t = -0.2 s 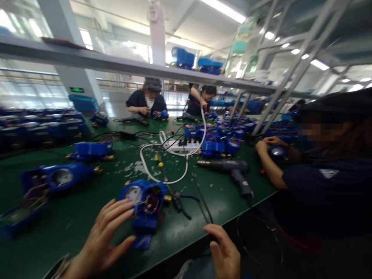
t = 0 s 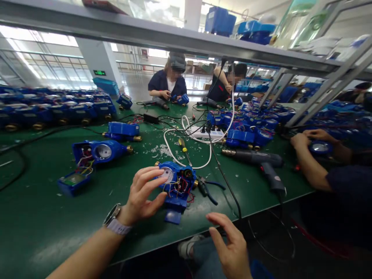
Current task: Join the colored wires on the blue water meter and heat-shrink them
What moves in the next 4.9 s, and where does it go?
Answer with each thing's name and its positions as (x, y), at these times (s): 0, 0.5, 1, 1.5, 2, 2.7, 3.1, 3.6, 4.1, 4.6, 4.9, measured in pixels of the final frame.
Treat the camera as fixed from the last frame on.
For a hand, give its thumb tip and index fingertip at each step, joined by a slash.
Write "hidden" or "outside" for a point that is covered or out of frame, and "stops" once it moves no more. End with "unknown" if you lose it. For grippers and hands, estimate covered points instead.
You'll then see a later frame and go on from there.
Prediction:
left hand: (163, 190)/(166, 180) (166, 199)/(170, 197) (171, 200)/(175, 200) (173, 202)/(174, 201) (172, 201)/(174, 201) (172, 200)/(175, 203) (173, 199)/(174, 204) (173, 199)/(176, 200) (173, 202)/(174, 200) (171, 201)/(171, 205) (168, 199)/(169, 203)
right hand: (213, 225)/(209, 218) (174, 197)/(173, 192) (175, 200)/(173, 203) (180, 198)/(180, 201) (187, 194)/(186, 200) (177, 202)/(177, 205) stops

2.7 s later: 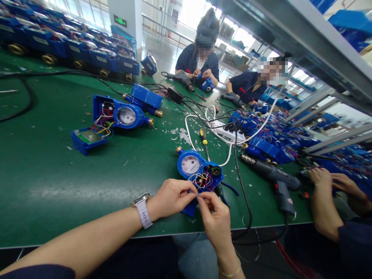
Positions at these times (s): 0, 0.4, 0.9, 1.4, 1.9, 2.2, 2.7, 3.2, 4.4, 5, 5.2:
left hand: (194, 194)/(196, 198) (195, 193)/(194, 198) (195, 194)/(196, 195) (196, 197)/(196, 195) (193, 195)/(192, 198) (190, 192)/(189, 195) (195, 196)/(195, 196) (194, 194)/(195, 197) (190, 188)/(189, 179) (197, 189)/(193, 194) (197, 189)/(194, 193)
right hand: (200, 198)/(197, 200) (201, 198)/(198, 202) (200, 199)/(198, 201) (199, 198)/(196, 200) (198, 200)/(195, 202) (200, 199)/(197, 202) (200, 197)/(197, 201) (200, 194)/(197, 200) (205, 194)/(201, 199) (201, 189)/(197, 193) (202, 190)/(198, 192)

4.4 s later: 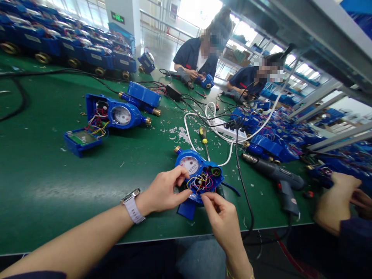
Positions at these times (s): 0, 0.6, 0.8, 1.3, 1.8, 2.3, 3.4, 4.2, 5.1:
left hand: (188, 190)/(188, 181) (196, 192)/(192, 196) (195, 192)/(193, 195) (195, 190)/(194, 197) (195, 190)/(193, 198) (195, 192)/(192, 200) (196, 194)/(193, 201) stops
right hand: (204, 197)/(200, 201) (200, 191)/(196, 196) (201, 192)/(196, 194) (200, 191)/(200, 198) (197, 193)/(197, 188) (200, 193)/(198, 200) (199, 194)/(202, 195) (202, 193)/(199, 189) (200, 195)/(197, 196)

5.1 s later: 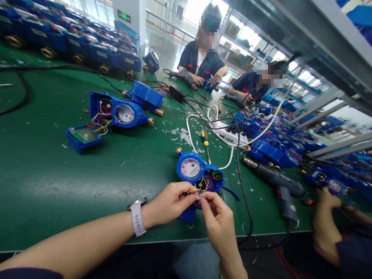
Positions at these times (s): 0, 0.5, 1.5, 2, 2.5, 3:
right hand: (201, 198)/(197, 199) (200, 199)/(196, 199) (200, 198)/(195, 201) (212, 193)/(209, 196) (203, 204)/(205, 187) (203, 204)/(206, 186)

